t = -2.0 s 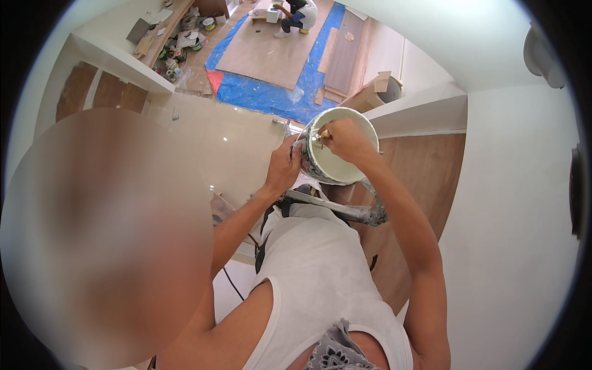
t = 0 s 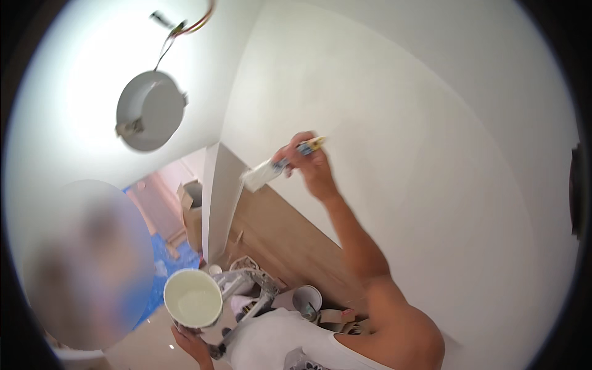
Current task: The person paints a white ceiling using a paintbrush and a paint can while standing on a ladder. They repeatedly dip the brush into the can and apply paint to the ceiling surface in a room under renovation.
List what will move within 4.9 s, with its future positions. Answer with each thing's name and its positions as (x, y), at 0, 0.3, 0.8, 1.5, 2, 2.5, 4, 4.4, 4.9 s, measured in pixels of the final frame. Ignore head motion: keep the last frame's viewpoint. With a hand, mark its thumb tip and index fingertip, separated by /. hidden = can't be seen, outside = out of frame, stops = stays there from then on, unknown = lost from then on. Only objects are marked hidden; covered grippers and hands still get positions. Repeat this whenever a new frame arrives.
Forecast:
paintbrush with yellow-tipped handle: (280, 163) (383, 110) (393, 75) (406, 70) (434, 108) (388, 73) (395, 81) (392, 64) (406, 68)
right hand: (289, 150)/(293, 148) (375, 107)/(382, 100) (384, 86)/(378, 78) (405, 69)/(403, 66) (426, 104)/(426, 97) (378, 86)/(374, 78) (386, 90)/(384, 82) (382, 74)/(380, 66) (396, 79)/(395, 71)

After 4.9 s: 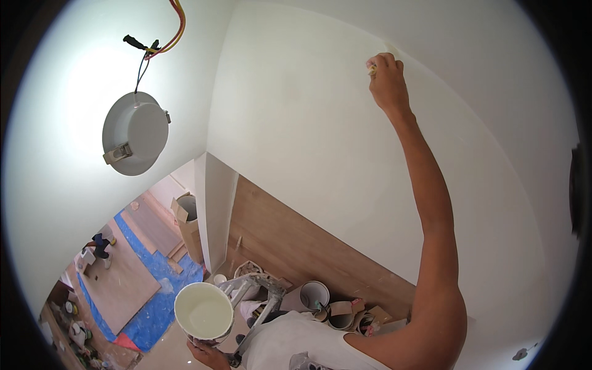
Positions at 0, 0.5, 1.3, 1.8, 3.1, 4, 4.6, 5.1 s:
paintbrush with yellow-tipped handle: (381, 60) (406, 75) (454, 111) (399, 58) (452, 97) (475, 153) (208, 301) (197, 296)
left hand: (194, 341)/(192, 335) (193, 342)/(193, 335) (204, 342)/(188, 338) (196, 342)/(195, 338) (200, 337)/(188, 332) (197, 342)/(194, 336) (202, 335)/(199, 329) (204, 334)/(201, 327)
right hand: (373, 72)/(371, 64) (402, 84)/(399, 75) (450, 106)/(447, 102) (398, 57)/(397, 55) (451, 95)/(451, 92) (479, 154)/(479, 150) (214, 301)/(208, 299) (203, 301)/(197, 297)

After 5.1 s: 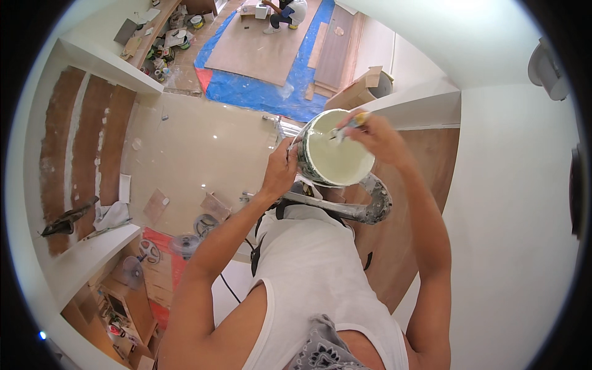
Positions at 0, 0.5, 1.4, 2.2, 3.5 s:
paintbrush with yellow-tipped handle: (348, 128) (397, 114) (456, 156) (554, 291) hidden
can of white paint: (336, 149) (335, 147) (314, 145) (308, 136) (307, 135)
left hand: (296, 148)/(300, 141) (295, 146)/(298, 139) (278, 156)/(278, 142) (279, 137)/(276, 127) (280, 140)/(269, 129)
right hand: (345, 136)/(345, 127) (404, 112)/(408, 103) (473, 153)/(474, 154) (546, 286)/(553, 280) unknown

